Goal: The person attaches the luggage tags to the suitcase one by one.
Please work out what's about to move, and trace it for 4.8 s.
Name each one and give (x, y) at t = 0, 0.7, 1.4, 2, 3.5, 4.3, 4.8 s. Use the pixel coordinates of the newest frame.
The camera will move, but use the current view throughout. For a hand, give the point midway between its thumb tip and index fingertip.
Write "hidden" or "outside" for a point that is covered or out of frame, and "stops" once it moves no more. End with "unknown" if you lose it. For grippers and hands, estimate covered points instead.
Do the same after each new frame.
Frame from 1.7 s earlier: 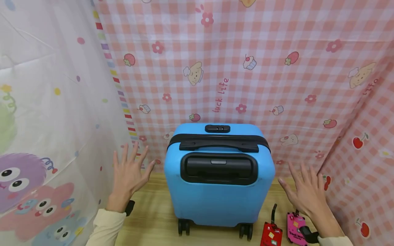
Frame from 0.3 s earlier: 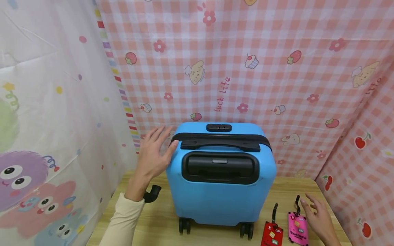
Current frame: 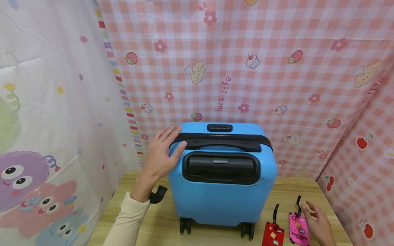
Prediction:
pink luggage tag: (299, 229) (299, 229) (297, 230) (298, 230) (297, 228) (297, 220) (293, 205)
left hand: (183, 135) (193, 141) stops
right hand: (299, 198) (300, 207) (294, 212) (292, 215) (287, 210) (291, 196) (289, 183)

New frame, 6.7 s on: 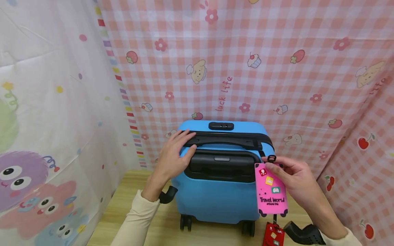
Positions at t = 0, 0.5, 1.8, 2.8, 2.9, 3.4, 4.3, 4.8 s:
pink luggage tag: (271, 189) (250, 191) (225, 204) (216, 190) (216, 188) (217, 177) (210, 173) (210, 175)
left hand: (195, 139) (207, 140) (214, 145) (213, 142) (213, 142) (212, 141) (209, 135) (208, 134)
right hand: (261, 163) (241, 165) (215, 176) (208, 163) (208, 164) (211, 163) (209, 151) (209, 154)

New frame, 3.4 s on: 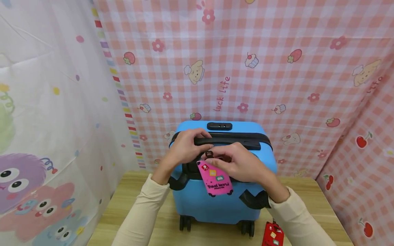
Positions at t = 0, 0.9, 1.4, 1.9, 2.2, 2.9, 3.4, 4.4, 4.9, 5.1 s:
pink luggage tag: (215, 177) (209, 173) (209, 175) (209, 172) (209, 172) (210, 171) (207, 171) (200, 168) stops
left hand: (210, 141) (207, 135) (206, 134) (203, 131) (204, 135) (203, 134) (203, 133) (203, 133) (205, 135) (206, 136)
right hand: (209, 164) (207, 151) (207, 155) (207, 151) (208, 151) (208, 149) (204, 149) (208, 138) stops

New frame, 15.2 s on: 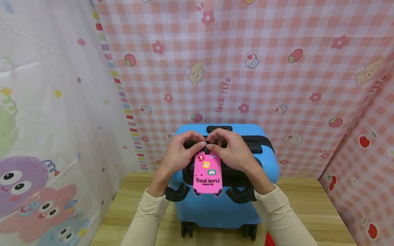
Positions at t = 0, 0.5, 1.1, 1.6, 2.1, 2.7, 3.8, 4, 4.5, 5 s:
left hand: (204, 141) (204, 142) (204, 141) (197, 142) stops
right hand: (205, 143) (206, 143) (206, 142) (206, 141) (217, 140) (263, 149) (280, 197) (279, 203) (275, 216) (272, 222)

